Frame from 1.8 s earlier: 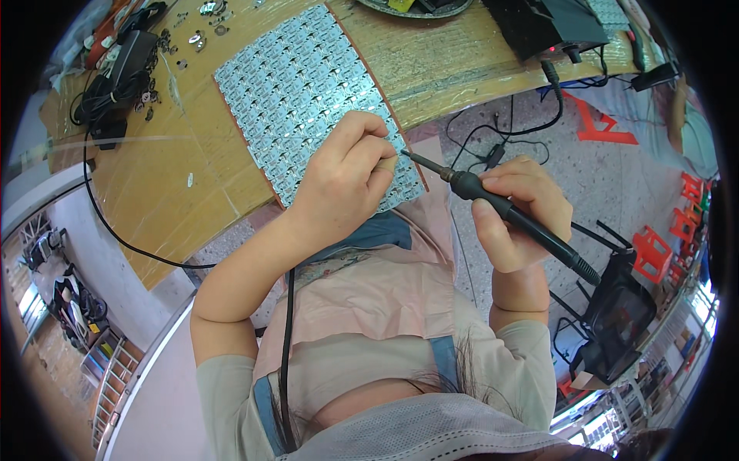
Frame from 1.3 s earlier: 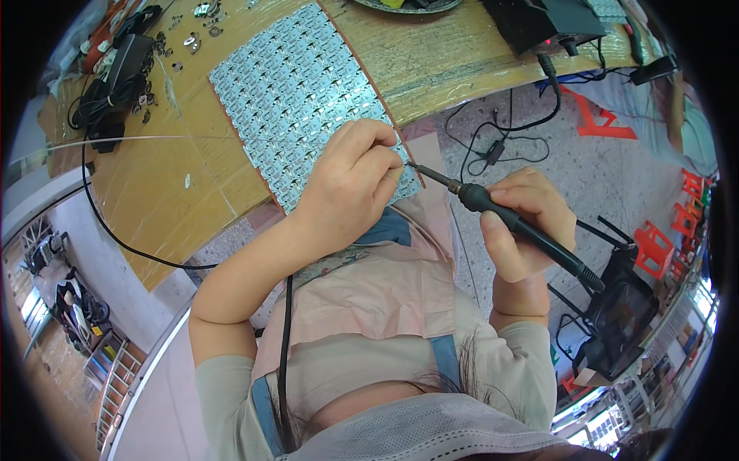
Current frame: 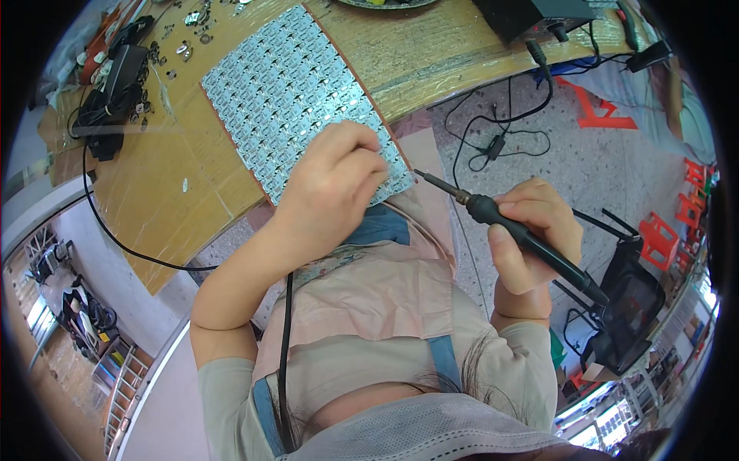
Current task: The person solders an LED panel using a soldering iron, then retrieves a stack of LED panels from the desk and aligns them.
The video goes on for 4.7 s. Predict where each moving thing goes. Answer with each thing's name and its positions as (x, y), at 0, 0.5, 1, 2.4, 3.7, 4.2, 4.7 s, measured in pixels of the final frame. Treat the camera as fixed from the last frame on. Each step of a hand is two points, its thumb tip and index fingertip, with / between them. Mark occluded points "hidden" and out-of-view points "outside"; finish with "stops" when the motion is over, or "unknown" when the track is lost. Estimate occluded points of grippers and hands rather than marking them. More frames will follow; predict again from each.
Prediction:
black soldering iron: (510, 227) (558, 62) outside outside stops
single LED panel: (303, 109) (303, 109) (303, 109) (304, 119) outside outside hidden
left hand: (379, 177)/(379, 167) (181, 125)/(182, 120) (197, 97)/(197, 85) (217, 80)/(219, 69) (201, 99)/(189, 79) (211, 98)/(197, 77) unknown
right hand: (492, 226)/(506, 211) (551, 66)/(565, 58) outside (402, 187)/(398, 166) outside outside unknown

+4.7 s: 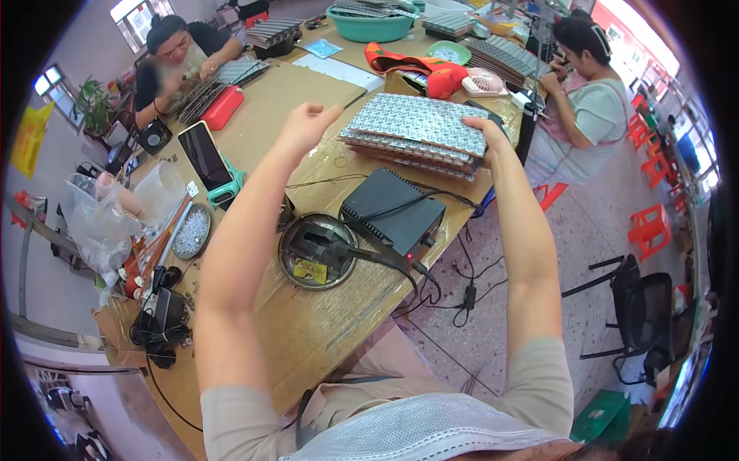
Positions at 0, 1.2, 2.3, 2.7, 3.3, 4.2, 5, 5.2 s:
stack of LED panels: (416, 135) (267, 310) (254, 351) (252, 342) (247, 348) stops
left hand: (338, 108)/(323, 110) (190, 313)/(184, 267) (239, 403)/(201, 369) (243, 396)/(213, 368) (244, 395)/(219, 371) (250, 395)/(228, 374) stops
right hand: (461, 118)/(453, 121) (408, 235)/(419, 144) (299, 378)/(285, 281) (297, 361)/(286, 283) (304, 350)/(303, 336) (305, 344)/(276, 333) (311, 344)/(265, 318) (309, 345)/(267, 319)

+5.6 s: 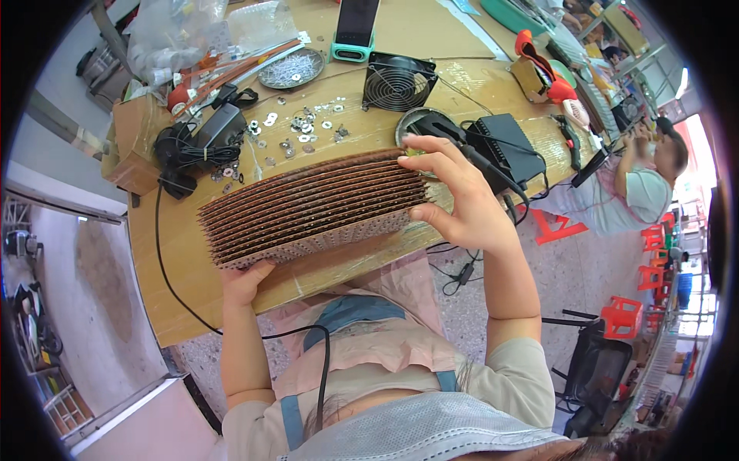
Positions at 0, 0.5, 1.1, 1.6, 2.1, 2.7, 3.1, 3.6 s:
stack of LED panels: (316, 207) (334, 180) (332, 209) (493, 113) (502, 66) (492, 77) (492, 77) hidden
left hand: (273, 264)/(248, 229) (290, 252)/(243, 200) (272, 256)/(251, 204) (393, 5)/outside (288, 258)/(266, 227) (283, 267)/(264, 246) (282, 262)/(268, 246) (261, 257)/(246, 238)
right hand: (415, 216)/(405, 162) (388, 216)/(397, 164) (400, 223)/(407, 156) (575, 184)/(554, 156) (534, 75)/(528, 70) (536, 91)/(532, 98) (581, 139)/(579, 134) (419, 292)/(429, 277)

